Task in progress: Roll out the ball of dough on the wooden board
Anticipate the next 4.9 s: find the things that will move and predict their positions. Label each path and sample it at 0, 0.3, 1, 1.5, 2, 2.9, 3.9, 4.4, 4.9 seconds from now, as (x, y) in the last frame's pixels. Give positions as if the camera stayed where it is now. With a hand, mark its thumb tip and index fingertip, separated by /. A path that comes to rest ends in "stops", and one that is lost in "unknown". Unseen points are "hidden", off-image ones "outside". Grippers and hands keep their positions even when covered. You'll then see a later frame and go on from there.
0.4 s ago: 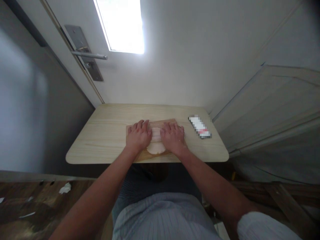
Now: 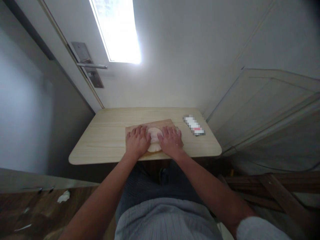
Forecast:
wooden rolling pin: (154, 139) (155, 140) (156, 143) (157, 146) (157, 139) (155, 135) (158, 145) (156, 144) (154, 140)
left hand: (149, 134)/(146, 127) (149, 137)/(147, 130) (150, 140)/(148, 133) (151, 146)/(150, 136) (151, 135)/(149, 128) (150, 128)/(149, 123) (152, 146)/(150, 137) (150, 145)/(148, 136) (149, 136)/(146, 130)
right hand: (159, 134)/(162, 129) (159, 137)/(162, 131) (161, 144)/(164, 134) (162, 149)/(165, 138) (163, 136)/(163, 130) (159, 127)/(162, 121) (163, 148)/(166, 137) (162, 145)/(164, 135) (159, 135)/(160, 129)

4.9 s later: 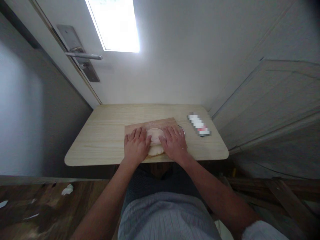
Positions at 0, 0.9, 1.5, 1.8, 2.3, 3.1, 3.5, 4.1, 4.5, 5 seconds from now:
wooden rolling pin: (155, 141) (154, 135) (154, 134) (154, 137) (156, 142) (155, 138) (155, 135) (155, 131) (154, 133) (155, 140)
left hand: (150, 137)/(147, 129) (147, 126)/(146, 122) (147, 125)/(146, 122) (149, 129)/(147, 125) (151, 140)/(149, 132) (150, 131)/(149, 125) (150, 126)/(149, 122) (147, 119)/(146, 121) (147, 121)/(146, 122) (150, 132)/(148, 127)
right hand: (161, 136)/(162, 129) (158, 125)/(159, 119) (158, 125)/(159, 119) (159, 129)/(162, 122) (162, 141)/(165, 131) (160, 132)/(162, 126) (159, 127)/(161, 121) (157, 121)/(160, 116) (158, 124)/(162, 117) (159, 137)/(163, 129)

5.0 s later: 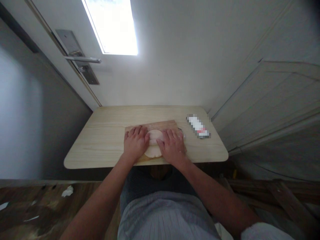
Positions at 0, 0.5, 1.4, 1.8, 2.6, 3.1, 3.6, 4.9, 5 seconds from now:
wooden rolling pin: (154, 142) (155, 150) (155, 145) (156, 142) (156, 150) (156, 147) (155, 152) stops
left hand: (149, 134)/(147, 129) (148, 150)/(146, 139) (149, 141)/(148, 134) (150, 138)/(149, 131) (148, 150)/(147, 137) (150, 146)/(149, 136) (148, 159)/(147, 144) (150, 156)/(146, 142) (150, 156)/(146, 142)
right hand: (158, 140)/(162, 131) (160, 160)/(165, 145) (158, 151)/(165, 137) (158, 146)/(164, 134) (158, 163)/(165, 146) (158, 157)/(164, 141) (159, 169)/(165, 150) (158, 165)/(164, 148) (159, 164)/(164, 147)

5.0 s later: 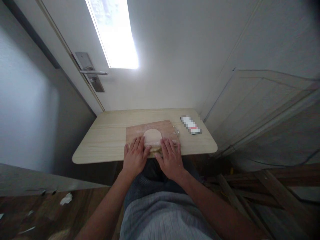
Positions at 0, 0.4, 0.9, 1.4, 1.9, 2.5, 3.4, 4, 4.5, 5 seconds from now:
wooden rolling pin: (153, 145) (153, 137) (152, 131) (152, 126) (167, 124) (166, 126) (155, 129) (157, 133) (158, 135) (159, 139)
flat round of dough: (153, 140) (153, 140) (153, 140) (153, 140) (153, 140) (158, 141) (154, 133) stops
left hand: (149, 147)/(145, 137) (148, 137)/(146, 131) (148, 125)/(147, 123) (135, 121)/(137, 121) (151, 127)/(149, 127) (159, 130)/(155, 133) (146, 117)/(145, 117) (152, 124)/(151, 120) (153, 128)/(152, 123) (155, 135)/(153, 129)
right hand: (156, 154)/(160, 140) (156, 142)/(158, 132) (153, 133)/(155, 126) (161, 130)/(162, 129) (171, 130)/(174, 130) (170, 131)/(173, 130) (163, 134)/(164, 130) (163, 124)/(164, 121) (164, 129)/(166, 124) (165, 136)/(167, 131)

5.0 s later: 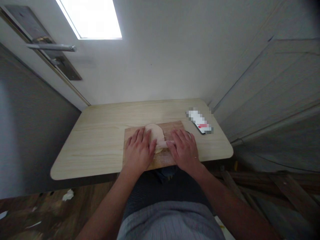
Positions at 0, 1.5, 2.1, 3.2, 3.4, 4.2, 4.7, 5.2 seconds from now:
wooden rolling pin: (161, 145) (157, 136) (160, 143) (156, 142) (155, 140) (152, 135) (155, 140) (157, 146)
left hand: (155, 141)/(152, 131) (152, 128)/(149, 120) (155, 142)/(152, 132) (150, 141)/(146, 131) (149, 136)/(145, 127) (146, 127)/(145, 121) (149, 135)/(147, 127) (153, 148)/(150, 135)
right hand: (168, 142)/(170, 133) (165, 126)/(167, 118) (168, 139)/(172, 130) (161, 133)/(162, 123) (159, 129)/(161, 120) (157, 123)/(159, 114) (160, 130)/(163, 122) (164, 143)/(168, 132)

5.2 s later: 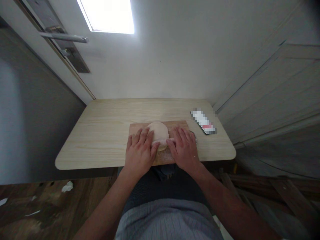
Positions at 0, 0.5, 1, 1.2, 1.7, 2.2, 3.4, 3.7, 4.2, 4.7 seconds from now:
wooden rolling pin: (162, 143) (162, 147) (161, 142) (161, 139) (158, 134) (158, 133) (162, 142) (162, 141) (160, 136) (159, 133)
left hand: (157, 144)/(155, 132) (159, 152)/(155, 136) (158, 139)/(155, 129) (156, 134)/(153, 125) (155, 126)/(153, 120) (153, 126)/(152, 120) (159, 143)/(156, 132) (157, 137)/(155, 129) (155, 129)/(153, 122) (154, 123)/(152, 118)
right hand: (168, 140)/(172, 129) (170, 149)/(175, 135) (168, 137)/(171, 128) (166, 132)/(168, 125) (164, 125)/(166, 118) (163, 122)/(165, 116) (169, 145)/(174, 132) (167, 140)/(171, 129) (165, 130)/(168, 123) (164, 124)/(167, 117)

